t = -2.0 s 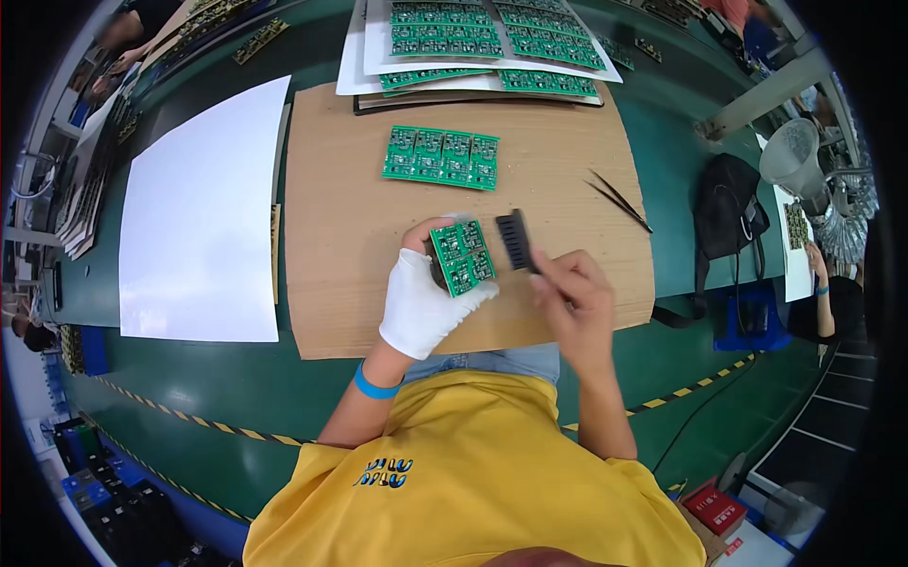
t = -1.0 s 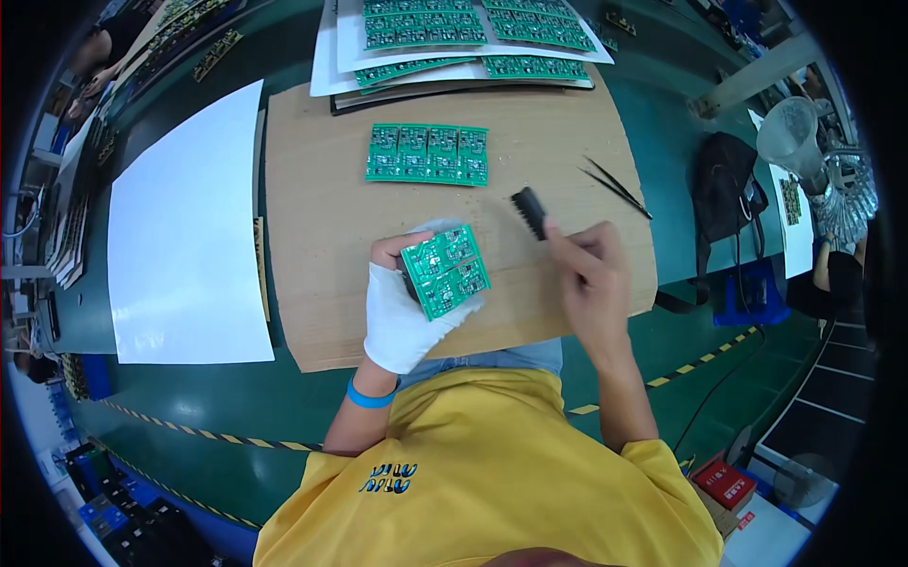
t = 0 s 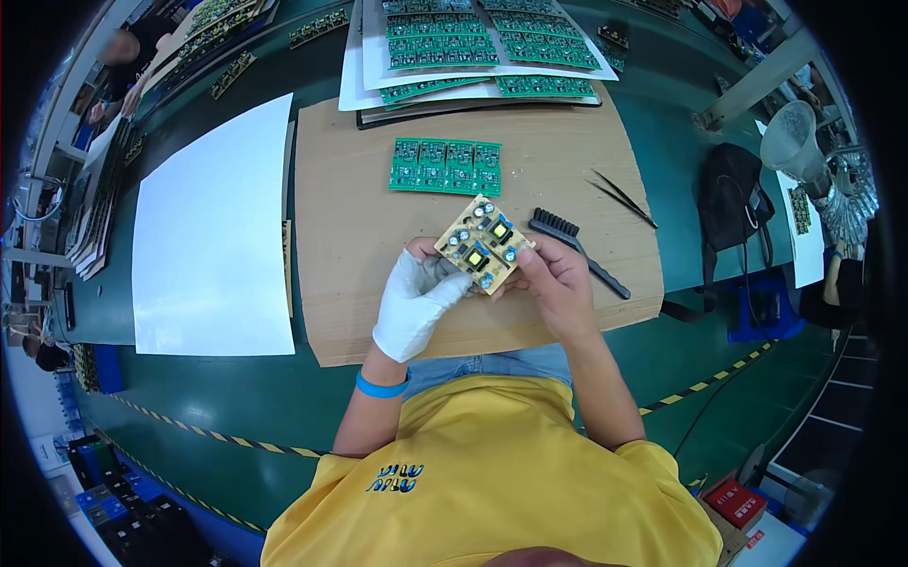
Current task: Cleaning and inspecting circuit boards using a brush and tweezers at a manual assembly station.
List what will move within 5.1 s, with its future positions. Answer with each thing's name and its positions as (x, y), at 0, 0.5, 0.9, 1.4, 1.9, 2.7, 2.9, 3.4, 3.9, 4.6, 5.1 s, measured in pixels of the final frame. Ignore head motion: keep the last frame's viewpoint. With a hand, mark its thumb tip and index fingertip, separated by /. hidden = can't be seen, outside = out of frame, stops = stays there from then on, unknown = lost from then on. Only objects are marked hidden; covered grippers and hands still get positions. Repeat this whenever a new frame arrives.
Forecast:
small two-unit circuit board: (484, 245) (483, 250) (529, 215) (482, 227) (489, 237) (489, 236) (464, 222) (448, 47) stops
four-unit circuit board: hidden hidden hidden hidden hidden hidden hidden (609, 51) (609, 51) (652, 67) (695, 112)
four-unit circuit board: (443, 51) (443, 51) (443, 51) (443, 51) (420, 43) (437, 19) stops
left hand: (465, 279)/(450, 246) (464, 279)/(448, 248) (463, 272)/(459, 229) (351, 92)/(338, 104) (374, 65)/(360, 77) (381, 67)/(371, 79) (372, 71)/(366, 85) (357, 76)/(344, 70) (359, 76)/(345, 65) (353, 75)/(340, 69) (557, 135)/(546, 87)
right hand: (525, 247)/(497, 249) (535, 245)/(497, 244) (582, 206)/(533, 202) (497, 258)/(480, 208) (420, 61)/(410, 34) (500, 266)/(488, 232) (495, 246)/(476, 213) (505, 24)/(503, 20) (561, 50)/(565, 29) (647, 39)/(672, 41) (678, 66)/(691, 74)

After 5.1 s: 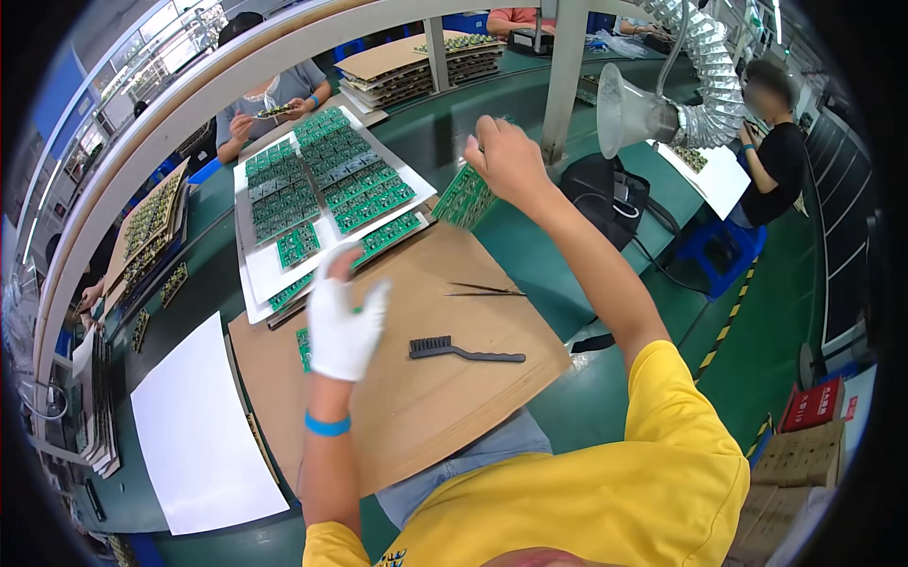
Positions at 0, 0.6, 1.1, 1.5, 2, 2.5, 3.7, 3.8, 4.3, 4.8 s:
black brush: (463, 352) (463, 352) (463, 352) (463, 352) (463, 352) (463, 352) (424, 384) (402, 420) (423, 413) (440, 349)
four-unit circuit board: (465, 196) (435, 267) (456, 284) (456, 319) (461, 309) (423, 266) (397, 386) (402, 384) (414, 383) (397, 390)
narrow circuit board piece: hidden (530, 189) (678, 166) hidden hidden hidden hidden hidden hidden hidden
left hand: (384, 284)/(358, 252) (422, 292)/(413, 277) (440, 321)/(429, 281) (447, 344)/(423, 289) (457, 337)/(432, 286) (414, 273)/(400, 258) (424, 421)/(348, 383) (424, 419)/(347, 382) (425, 420)/(369, 387) (385, 423)/(350, 399)
right hand: (471, 141)/(487, 138) (510, 200)/(517, 183) (666, 167)/(675, 172) (673, 152)/(683, 145) (672, 148)/(680, 135) (708, 192)/(709, 185) (448, 387)/(417, 376) (431, 418)/(391, 412) (464, 388)/(429, 380) (471, 346)/(439, 326)

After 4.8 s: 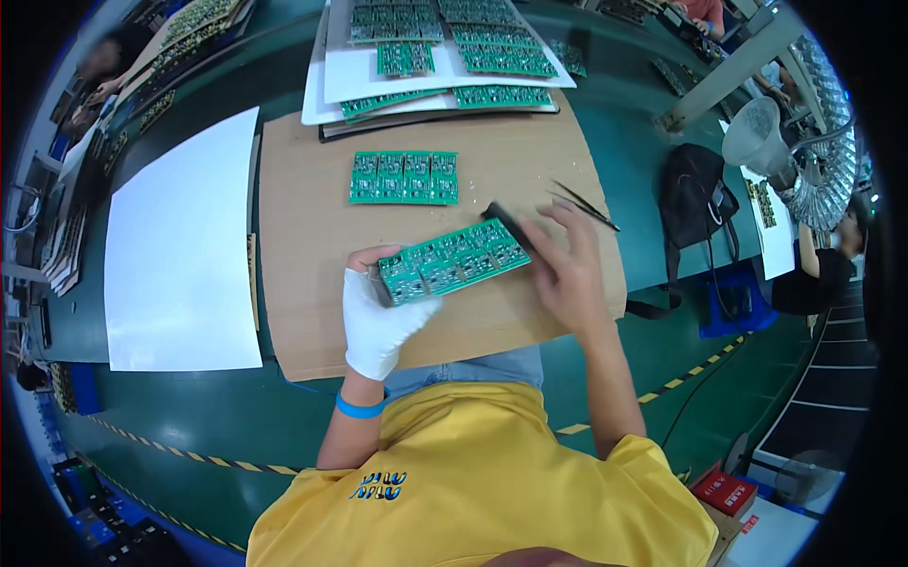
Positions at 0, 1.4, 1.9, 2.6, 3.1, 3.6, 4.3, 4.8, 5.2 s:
small two-unit circuit board: (406, 60) (406, 60) (406, 51) (392, 45) (392, 45) (392, 45) (392, 45) (392, 45) (385, 38)
four-unit circuit board: (454, 262) (463, 198) (487, 145) (391, 89) (391, 87) (390, 81) (390, 66) (387, 77) (382, 65)
left hand: (436, 296)/(401, 253) (411, 185)/(400, 154) (413, 74)/(399, 32) (333, 79)/(319, 97) (339, 80)/(331, 93) (339, 82)/(331, 97) (328, 74)/(327, 75) (330, 80)/(330, 81) (327, 90)/(327, 90)
right hand: (550, 250)/(537, 214) (492, 225)/(513, 149) (494, 184)/(512, 118) (418, 112)/(422, 60) (415, 110)/(398, 60) (415, 95)/(399, 55) (404, 48)/(412, 62) (406, 99)/(396, 75) (380, 35)/(387, 16)

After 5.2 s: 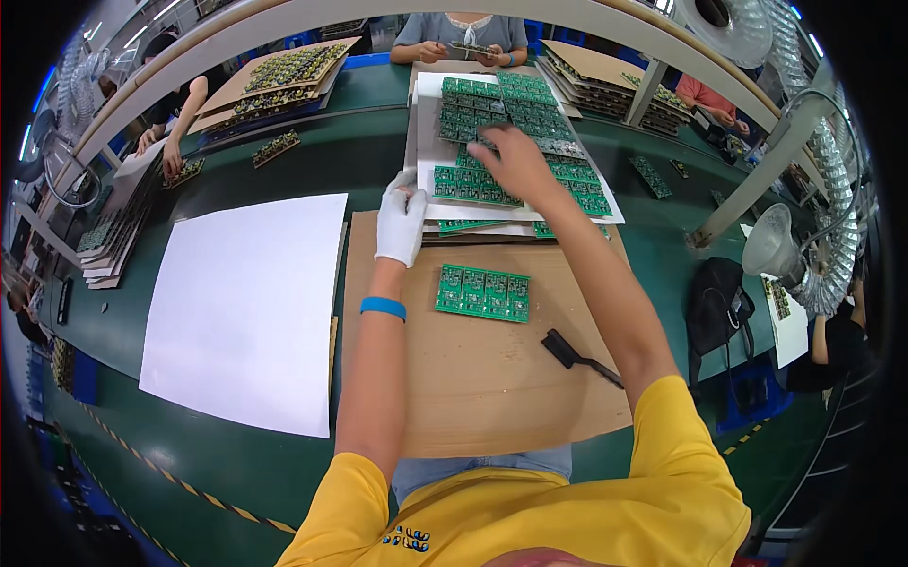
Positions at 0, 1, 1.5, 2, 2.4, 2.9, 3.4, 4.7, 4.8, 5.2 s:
black brush: (583, 360) (583, 360) (583, 360) (583, 360) (583, 360) (546, 381) (549, 381) (622, 317) stops
four-unit circuit board: (477, 186) (477, 186) (466, 171) (481, 166) stops
four-unit circuit board: (650, 176) (650, 176) (650, 176) (635, 182) (526, 343) (498, 380) (496, 385) (536, 344) (535, 343) (503, 226)
left hand: (418, 193)/(417, 192) (424, 200)/(424, 207) (417, 194)/(415, 175) (419, 194)/(412, 185) (556, 405)/(531, 295) (523, 409)/(491, 344) (519, 414)/(488, 356) (479, 337)/(505, 321) (483, 336)/(505, 321) (415, 187)/(413, 192)
right hand: (473, 151)/(478, 131) (448, 133)/(466, 102) (451, 150)/(462, 125) (634, 186)/(644, 181) (537, 375)/(538, 336) (549, 396)/(551, 372) (563, 393)/(545, 375) (584, 348)/(555, 323) (576, 348)/(547, 326) (533, 241)/(519, 215)

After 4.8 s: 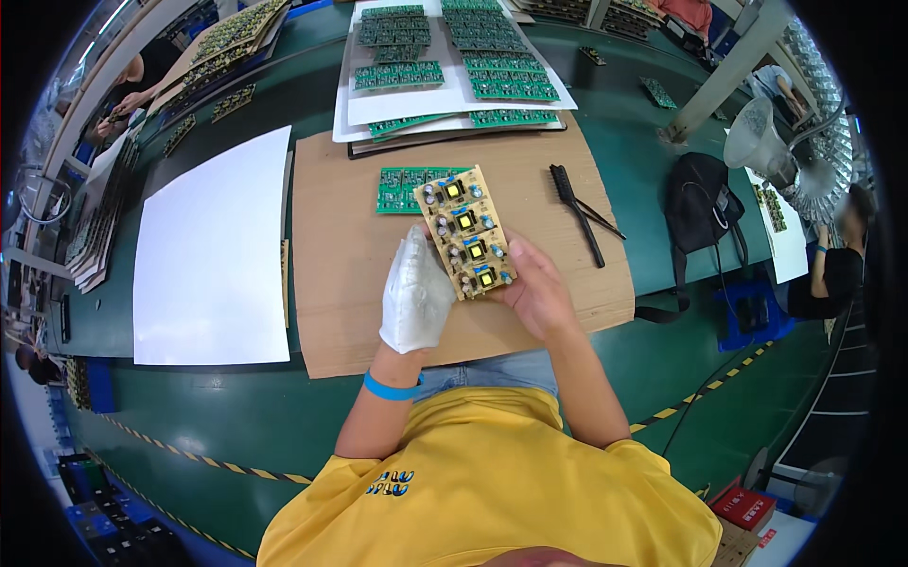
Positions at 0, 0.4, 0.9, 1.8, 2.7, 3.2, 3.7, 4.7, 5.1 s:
black brush: (577, 213) (577, 213) (577, 213) (577, 213) (577, 213) (577, 213) (577, 213) (567, 207) (476, 275)
four-unit circuit board: (465, 232) (408, 116) (413, 96) stops
narrow circuit board piece: (592, 55) (592, 55) (592, 55) (583, 67) (770, 230) (764, 224) hidden hidden hidden
three-unit circuit board: (658, 92) (658, 92) (658, 92) (658, 92) (658, 92) (658, 92) (571, 83) (451, 263) (448, 262)
left hand: (416, 237)/(441, 220) (337, 108)/(340, 114) (356, 111)/(347, 107) (333, 130)/(327, 119) (314, 130)/(309, 119) (314, 134)/(308, 123) (349, 120)/(342, 113) (486, 297)/(445, 234) (492, 289)/(448, 236)
right hand: (519, 237)/(488, 219) (457, 132)/(435, 108) (428, 120)/(419, 93) (587, 78)/(590, 76) (768, 236)/(773, 241) (776, 220)/(775, 228) (569, 84)/(582, 86) (586, 230)/(592, 221) (506, 296)/(482, 264)

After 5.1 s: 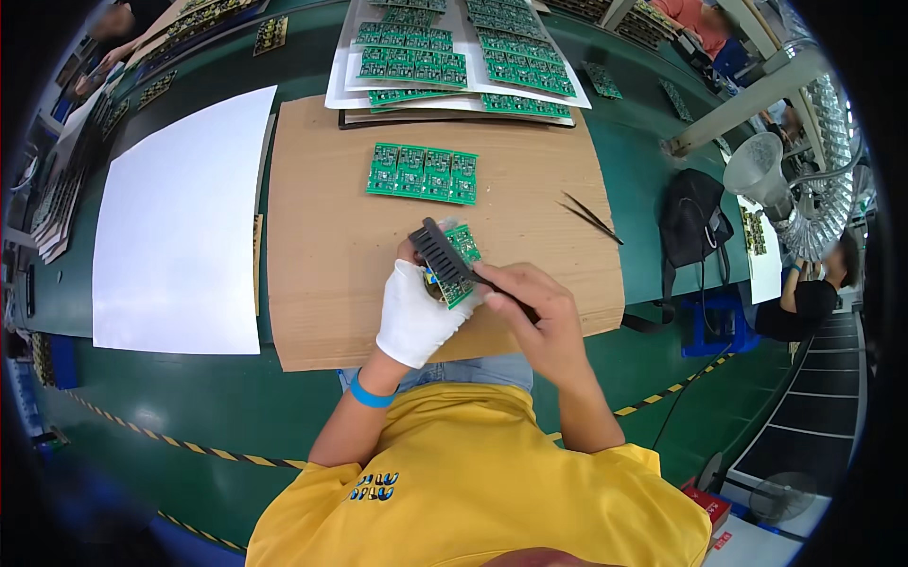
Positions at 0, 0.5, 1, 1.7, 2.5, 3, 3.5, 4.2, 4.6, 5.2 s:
black brush: (474, 276) (510, 274) (570, 221) (543, 236) stops
four-unit circuit board: (404, 37) (404, 37) (404, 37) (404, 37) (404, 37) (404, 37) (404, 37) (393, 18) (384, 4) (384, 4)
four-unit circuit board: (413, 67) (413, 67) (413, 67) (413, 67) (413, 67) (413, 67) (413, 67) (404, 42) (398, 24) (398, 24)
three-unit circuit board: (454, 265) (454, 267) (451, 278) (482, 252) (539, 230) (583, 126) (532, 177) (532, 177) (522, 181) (426, 66)
left hand: (488, 291)/(443, 228) (486, 294)/(440, 235) (485, 327)/(437, 240) (459, 288)/(447, 248) (474, 279)/(462, 226) (465, 127)/(471, 79) (325, 70)/(290, 77) (361, 72)/(354, 85) (359, 76)/(353, 85) (348, 79)/(346, 83)
right hand: (503, 301)/(483, 265) (551, 294)/(526, 261) (578, 254)/(569, 226) (515, 259)/(504, 243) (547, 240)/(538, 202) (573, 152)/(562, 131) (498, 157)/(489, 101) unknown

